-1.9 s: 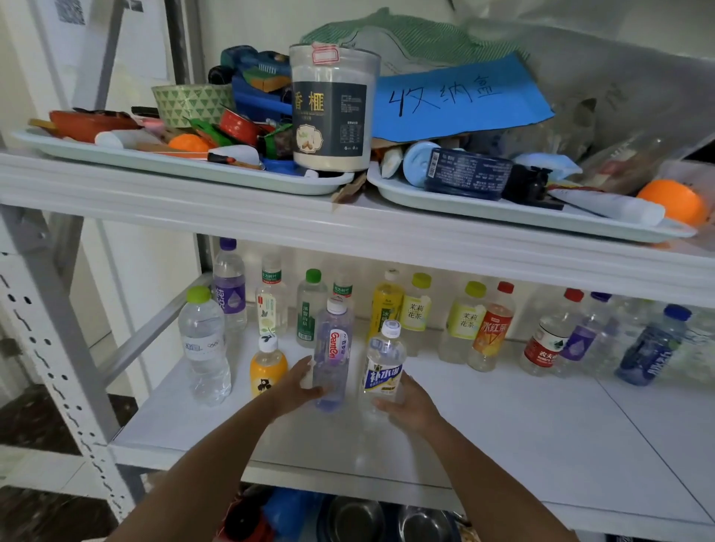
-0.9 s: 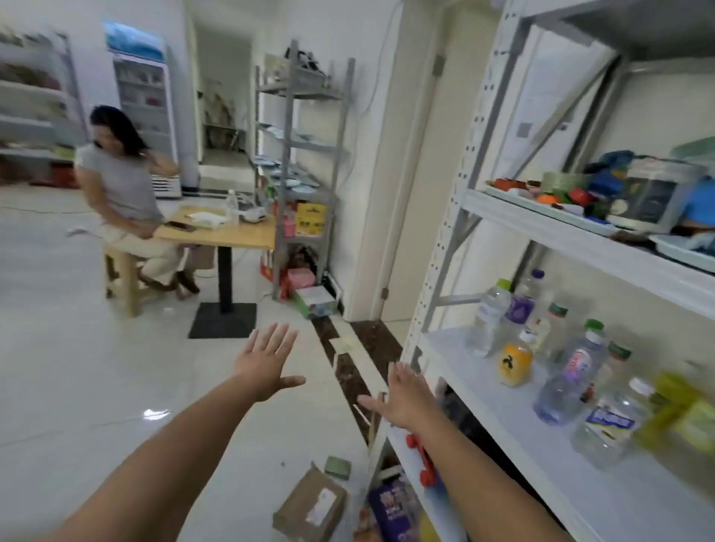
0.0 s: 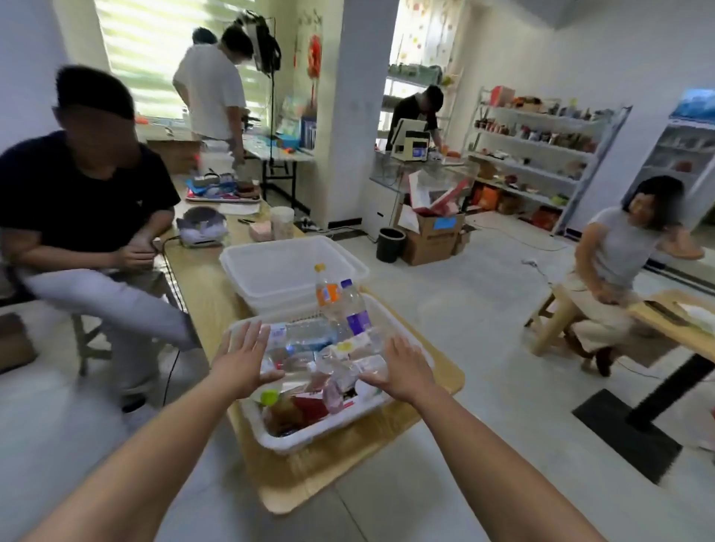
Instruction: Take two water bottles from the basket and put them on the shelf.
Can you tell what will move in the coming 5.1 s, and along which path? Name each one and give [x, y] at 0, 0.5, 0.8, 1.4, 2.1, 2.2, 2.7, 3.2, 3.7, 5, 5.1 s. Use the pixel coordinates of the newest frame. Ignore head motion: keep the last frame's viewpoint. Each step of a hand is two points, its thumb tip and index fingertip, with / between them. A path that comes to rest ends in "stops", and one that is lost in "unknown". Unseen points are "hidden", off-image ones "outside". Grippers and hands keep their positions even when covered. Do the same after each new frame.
green-capped water bottle with pale blue label: [296, 335] [296, 335] [296, 335] [292, 337] [294, 345] [298, 346] [296, 341] [301, 331] [286, 334] [272, 329] [273, 329]
white-capped honey pomelo bottle with cream label: [355, 348] [355, 348] [355, 348] [348, 342] [370, 314] [371, 311] [362, 301] [354, 304] [313, 323] stops
left hand: [284, 367]/[265, 322] [310, 363]/[293, 339] [304, 354]/[288, 337] [282, 349]/[277, 320] [286, 333]/[304, 321] [288, 337]/[306, 316] [313, 351]/[301, 345] [315, 343]/[310, 334] [301, 346]/[298, 337] [291, 337]/[284, 332] [291, 337]/[284, 332]
right hand: [358, 372]/[389, 335] [354, 347]/[367, 329] [362, 347]/[351, 334] [366, 348]/[349, 335] [377, 351]/[373, 335] [375, 350]/[373, 334] [345, 335]/[356, 322] [365, 324]/[364, 320] [312, 347]/[320, 340] [302, 350]/[321, 324] [303, 349]/[320, 331]

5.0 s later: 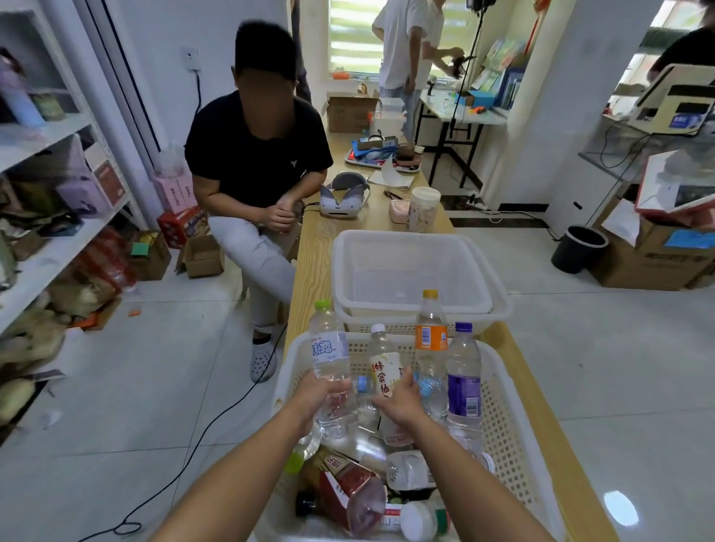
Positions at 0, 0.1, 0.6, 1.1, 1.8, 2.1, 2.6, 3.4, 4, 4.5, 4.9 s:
green-capped water bottle with pale blue label: [332, 367] [333, 367] [346, 377] [436, 395] hidden hidden hidden hidden hidden hidden hidden
white-capped honey pomelo bottle with cream label: [389, 382] [389, 381] [422, 381] [522, 471] hidden hidden hidden hidden hidden hidden hidden
left hand: [352, 385]/[350, 370] [352, 385]/[349, 372] [364, 393]/[364, 375] [445, 438]/[450, 410] unknown
right hand: [368, 399]/[408, 369] [369, 398]/[403, 379] [403, 396]/[418, 387] [490, 467]/[509, 464] unknown

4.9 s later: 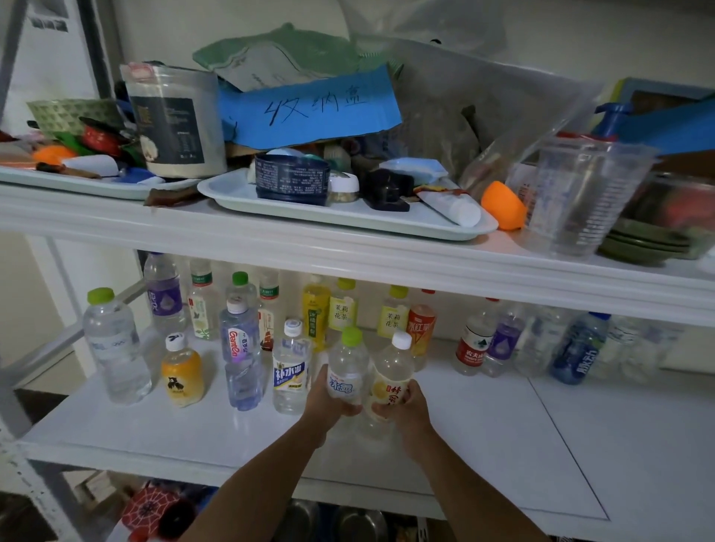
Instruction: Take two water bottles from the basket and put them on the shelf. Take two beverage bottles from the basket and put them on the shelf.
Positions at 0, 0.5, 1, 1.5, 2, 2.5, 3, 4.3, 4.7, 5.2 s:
green-capped water bottle with pale blue label: [346, 382] [337, 366] [338, 365] [337, 361] [339, 361] [340, 359] [344, 368] hidden hidden hidden
left hand: [359, 413]/[345, 370] [354, 397]/[335, 364] [350, 413]/[332, 387] [348, 407]/[330, 383] [349, 404]/[328, 380] [354, 391]/[331, 364] [348, 456]/[306, 401] unknown
right hand: [369, 412]/[387, 385] [373, 406]/[389, 380] [366, 421]/[388, 397] [369, 413]/[388, 391] [370, 418]/[388, 396] [367, 407]/[390, 381] [375, 452]/[406, 406] unknown

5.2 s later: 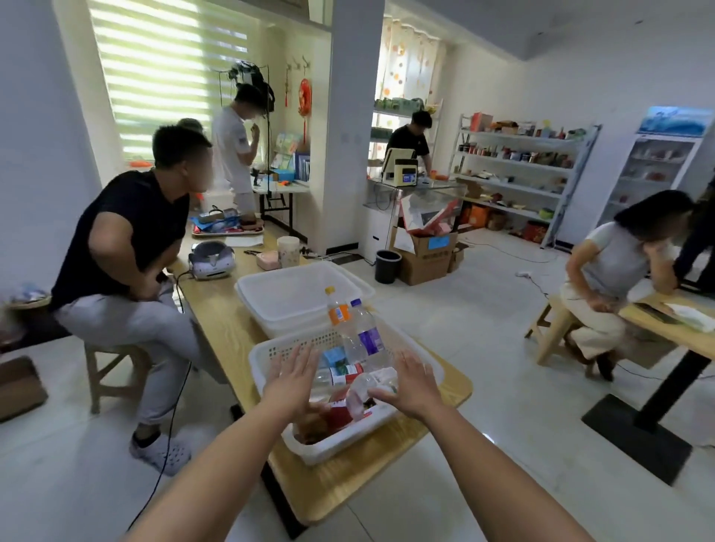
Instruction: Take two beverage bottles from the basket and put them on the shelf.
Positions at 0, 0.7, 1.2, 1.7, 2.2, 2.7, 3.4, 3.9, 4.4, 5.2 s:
Fanta bottle with orange label: [341, 318] [341, 318] [341, 318] [345, 319] [345, 322] [339, 328] [334, 339] [334, 336] [344, 313] [483, 343]
purple-capped bottle with purple label: [368, 335] [368, 335] [368, 335] [369, 336] [369, 336] [369, 337] [359, 343] [363, 334] [382, 311] [533, 372]
left hand: [329, 399]/[313, 343] [337, 365]/[317, 326] [336, 345]/[318, 315] [353, 325]/[346, 322] [360, 327]/[351, 324] [353, 329]/[339, 332] [345, 333]/[338, 336] [343, 333]/[336, 329] [350, 312]/[350, 308] [488, 351]/[493, 344]
right hand: [366, 388]/[396, 344] [365, 354]/[385, 323] [360, 335]/[375, 313] [364, 334]/[369, 325] [367, 348]/[367, 342] [374, 354]/[369, 344] [360, 358]/[363, 345] [364, 349]/[362, 337] [379, 312]/[371, 323] [508, 382]/[521, 376]

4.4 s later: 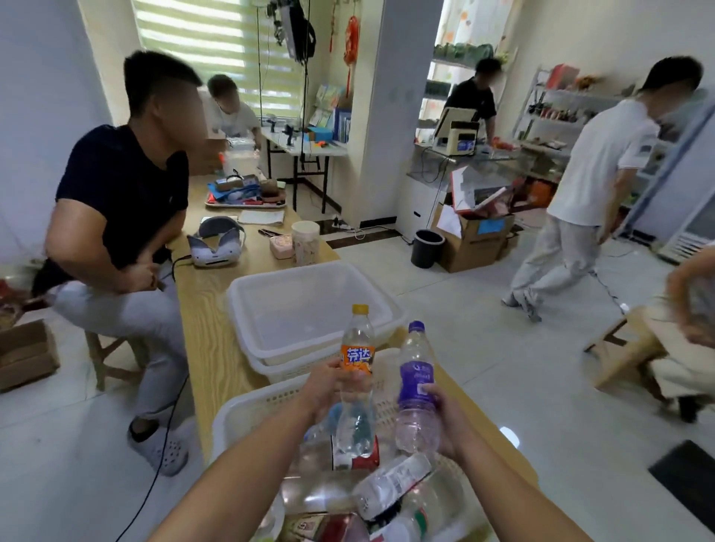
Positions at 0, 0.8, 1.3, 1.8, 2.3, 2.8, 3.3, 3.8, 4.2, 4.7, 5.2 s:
Fanta bottle with orange label: [356, 378] [614, 532] hidden hidden hidden hidden hidden hidden hidden hidden hidden
purple-capped bottle with purple label: [416, 387] outside hidden hidden hidden hidden hidden hidden hidden hidden hidden
left hand: [365, 379]/[367, 369] outside/[627, 523] unknown
right hand: [410, 395]/[397, 398] outside unknown

